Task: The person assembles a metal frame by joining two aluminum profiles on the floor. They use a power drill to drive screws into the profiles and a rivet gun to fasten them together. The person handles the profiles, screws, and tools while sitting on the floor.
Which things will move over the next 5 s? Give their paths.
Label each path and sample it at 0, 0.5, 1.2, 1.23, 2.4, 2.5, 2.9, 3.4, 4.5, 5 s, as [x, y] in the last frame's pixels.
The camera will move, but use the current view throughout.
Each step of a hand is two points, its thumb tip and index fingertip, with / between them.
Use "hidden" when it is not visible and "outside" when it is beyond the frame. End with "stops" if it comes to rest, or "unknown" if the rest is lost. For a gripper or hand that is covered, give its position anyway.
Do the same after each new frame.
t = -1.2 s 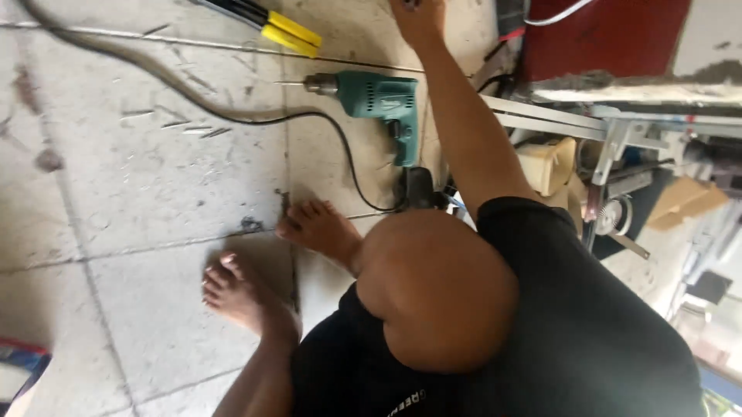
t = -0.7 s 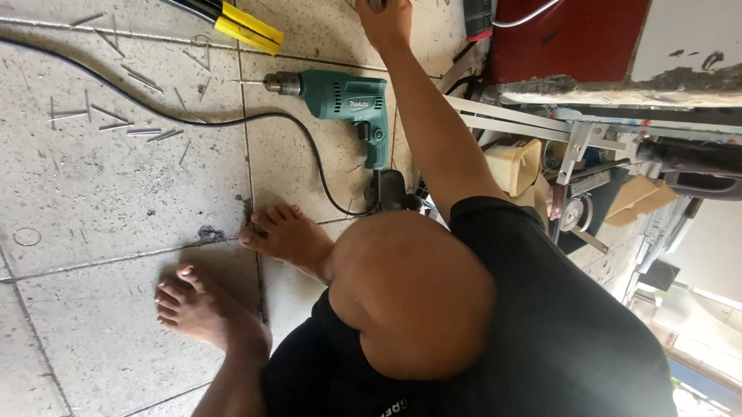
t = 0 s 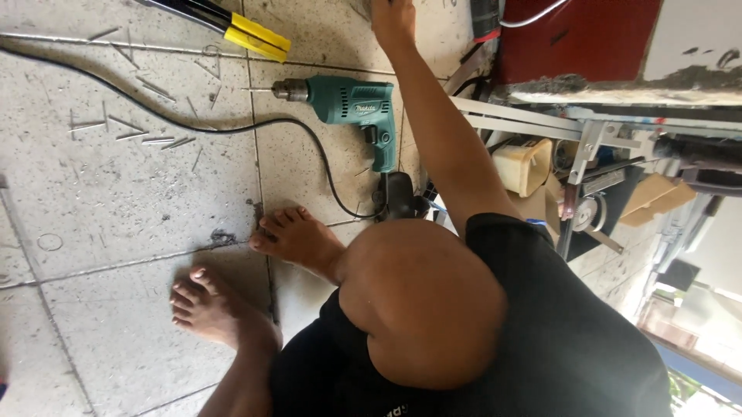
aluminum profile with black end caps: hidden [222, 274] [205, 240] [207, 239] [192, 247] [192, 248] [196, 246] [193, 246] [185, 241] [184, 247]
cream plastic parts tub: [523, 166] [523, 166] [523, 166] [529, 177] [523, 184] [519, 187] [523, 178] stops
small metal angle bracket: hidden hidden hidden hidden hidden hidden hidden hidden [560, 193] [554, 166]
left hand: [199, 274]/[175, 281] [230, 299]/[214, 263] [201, 251]/[198, 235] [202, 250]/[200, 236] [196, 255]/[185, 235] [199, 254]/[186, 235] [201, 252]/[187, 233] [199, 253]/[185, 232] [190, 251]/[174, 235] [186, 254]/[171, 238]
right hand: outside/[379, 6] [300, 245]/[284, 237] [531, 205]/[547, 193] [542, 201]/[559, 189] [522, 201]/[549, 186] [523, 199]/[537, 184] [530, 185]/[524, 187] [531, 191]/[525, 183] [557, 193]/[562, 185] [549, 166]/[552, 159]

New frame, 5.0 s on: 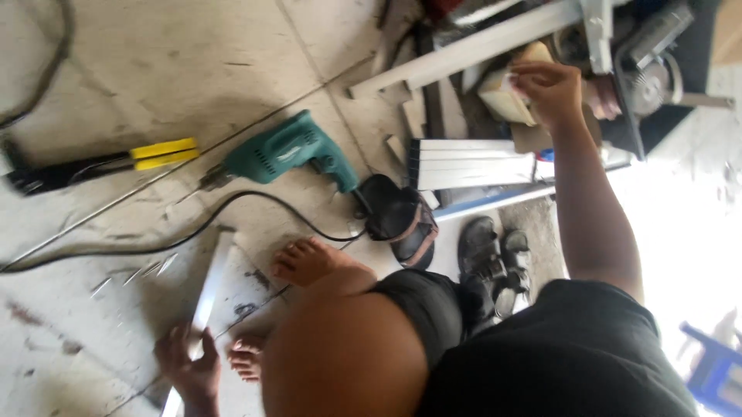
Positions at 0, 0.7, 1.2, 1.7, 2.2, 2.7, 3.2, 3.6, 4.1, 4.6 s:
aluminum profile with black end caps: [199, 324] [224, 267] [222, 269] [224, 272] [227, 268] [215, 291] [209, 288] [185, 280] [171, 297] [153, 317]
small metal angle bracket: [514, 80] [187, 293] [190, 281] [187, 289] [189, 288] [190, 288] [179, 290] [160, 301] [140, 314] [119, 327]
left hand: [204, 329]/[185, 323] [196, 309]/[128, 324] [187, 313]/[119, 330] [179, 315]/[140, 329] [191, 310]/[148, 318] [190, 311]/[139, 328] [188, 313]/[128, 329] [205, 313]/[161, 320] unknown
right hand: [509, 83]/[508, 73] [156, 314]/[151, 315] [165, 302]/[160, 301] [160, 310]/[156, 311] [174, 306]/[162, 298] [174, 306]/[166, 300] [160, 304]/[156, 307] [487, 133]/[476, 134] [614, 102]/[615, 92] [503, 44]/[499, 41]

